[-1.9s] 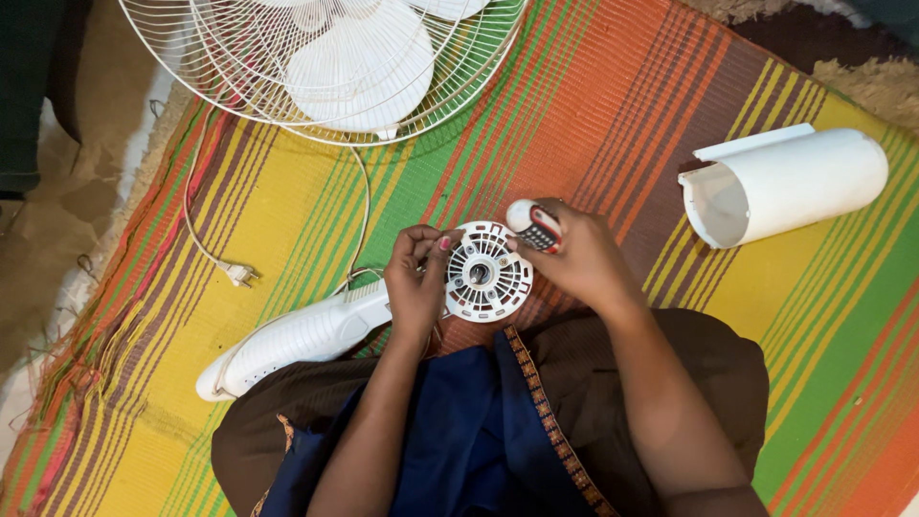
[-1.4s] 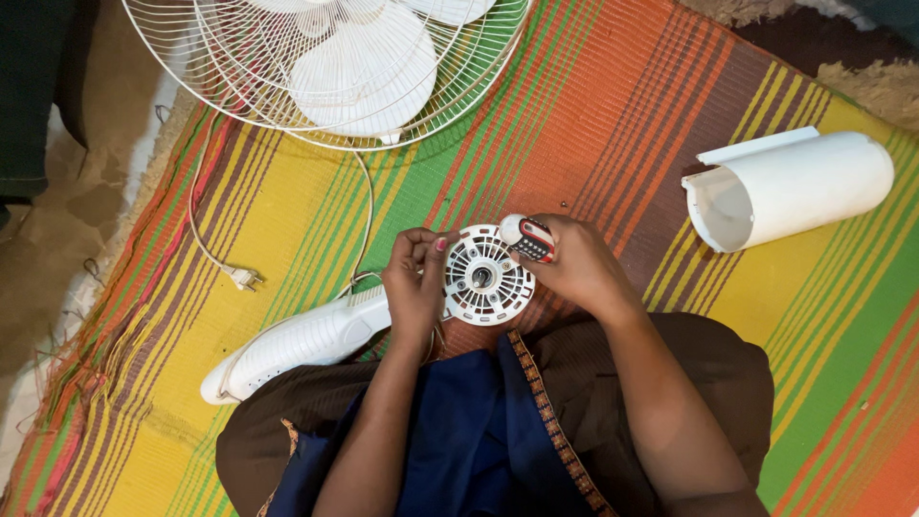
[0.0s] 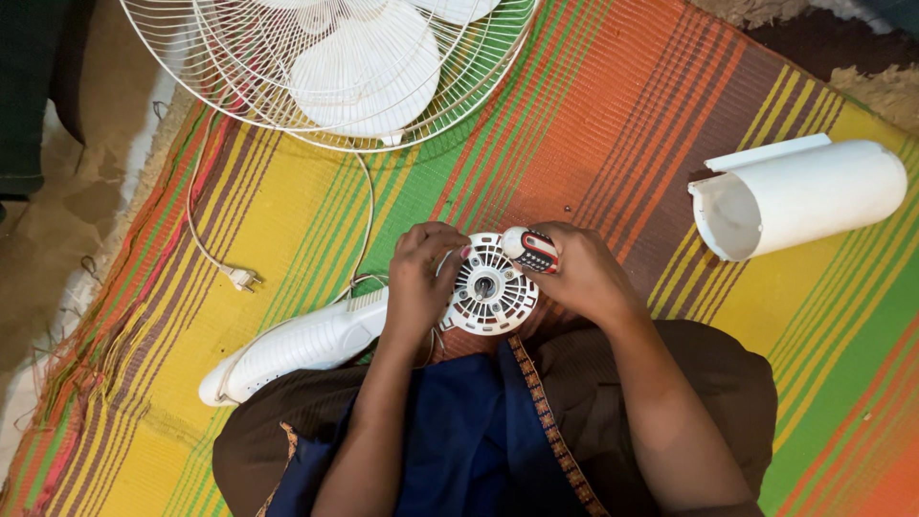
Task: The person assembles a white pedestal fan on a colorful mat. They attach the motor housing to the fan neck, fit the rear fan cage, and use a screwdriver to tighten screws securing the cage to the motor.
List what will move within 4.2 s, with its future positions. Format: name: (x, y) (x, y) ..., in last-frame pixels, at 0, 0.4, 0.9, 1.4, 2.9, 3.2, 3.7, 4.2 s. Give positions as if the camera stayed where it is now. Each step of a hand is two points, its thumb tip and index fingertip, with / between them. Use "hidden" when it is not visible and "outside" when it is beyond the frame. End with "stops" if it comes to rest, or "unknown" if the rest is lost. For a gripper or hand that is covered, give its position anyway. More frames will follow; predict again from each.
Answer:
left hand: (465, 249)/(463, 239) (462, 246)/(448, 234) (467, 257)/(463, 247) (465, 259)/(461, 247) (460, 268)/(465, 253) (458, 256)/(456, 249) (471, 269)/(467, 255) (472, 275)/(475, 264)

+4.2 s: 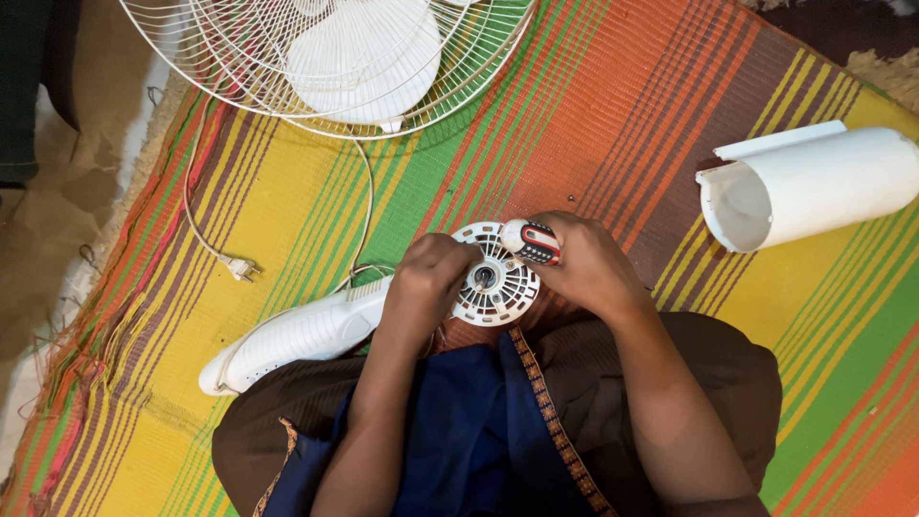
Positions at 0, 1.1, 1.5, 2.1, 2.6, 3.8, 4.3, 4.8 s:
screwdriver with red, black and white handle: (536, 243) (534, 242) (532, 242) (532, 244) (531, 243) (590, 211) (544, 358) (516, 339)
left hand: (472, 264)/(476, 254) (471, 262)/(468, 245) (470, 257)/(467, 242) (464, 260)/(464, 245) (466, 255)/(470, 244) (471, 245)/(470, 216) (471, 238)/(471, 211) (472, 229)/(476, 205)
right hand: (520, 261)/(532, 237) (521, 262)/(529, 235) (519, 263)/(529, 236) (523, 263)/(528, 234) (524, 263)/(528, 233) (563, 231)/(591, 183) (538, 350)/(588, 345) (513, 328)/(551, 331)

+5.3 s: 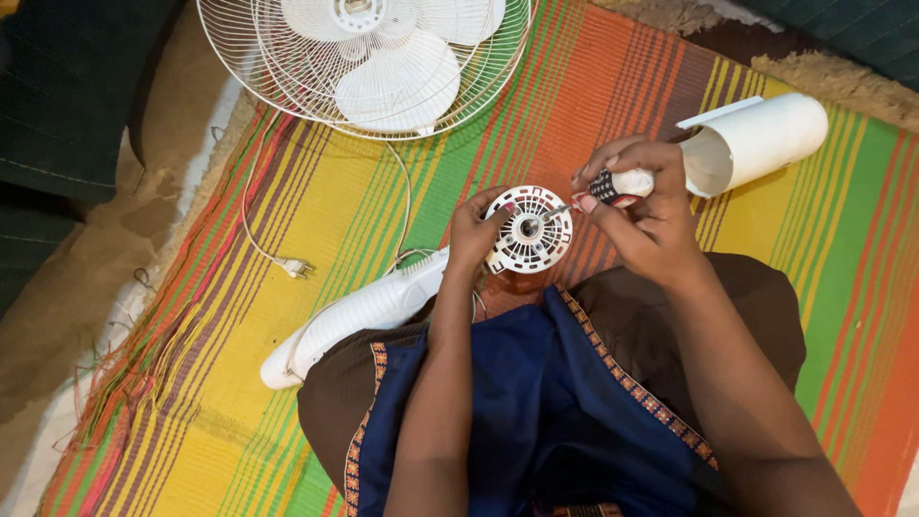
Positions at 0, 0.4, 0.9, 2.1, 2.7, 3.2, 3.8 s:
screwdriver with red, black and white handle: (596, 191) (597, 194) (596, 194) (605, 202) (608, 203) (593, 209) (623, 185)
right hand: (586, 199)/(618, 167) (590, 202)/(620, 172) (586, 202)/(615, 173) (595, 212)/(620, 200) (599, 218)/(617, 209) (617, 242)/(597, 201) (701, 160)/(658, 164)

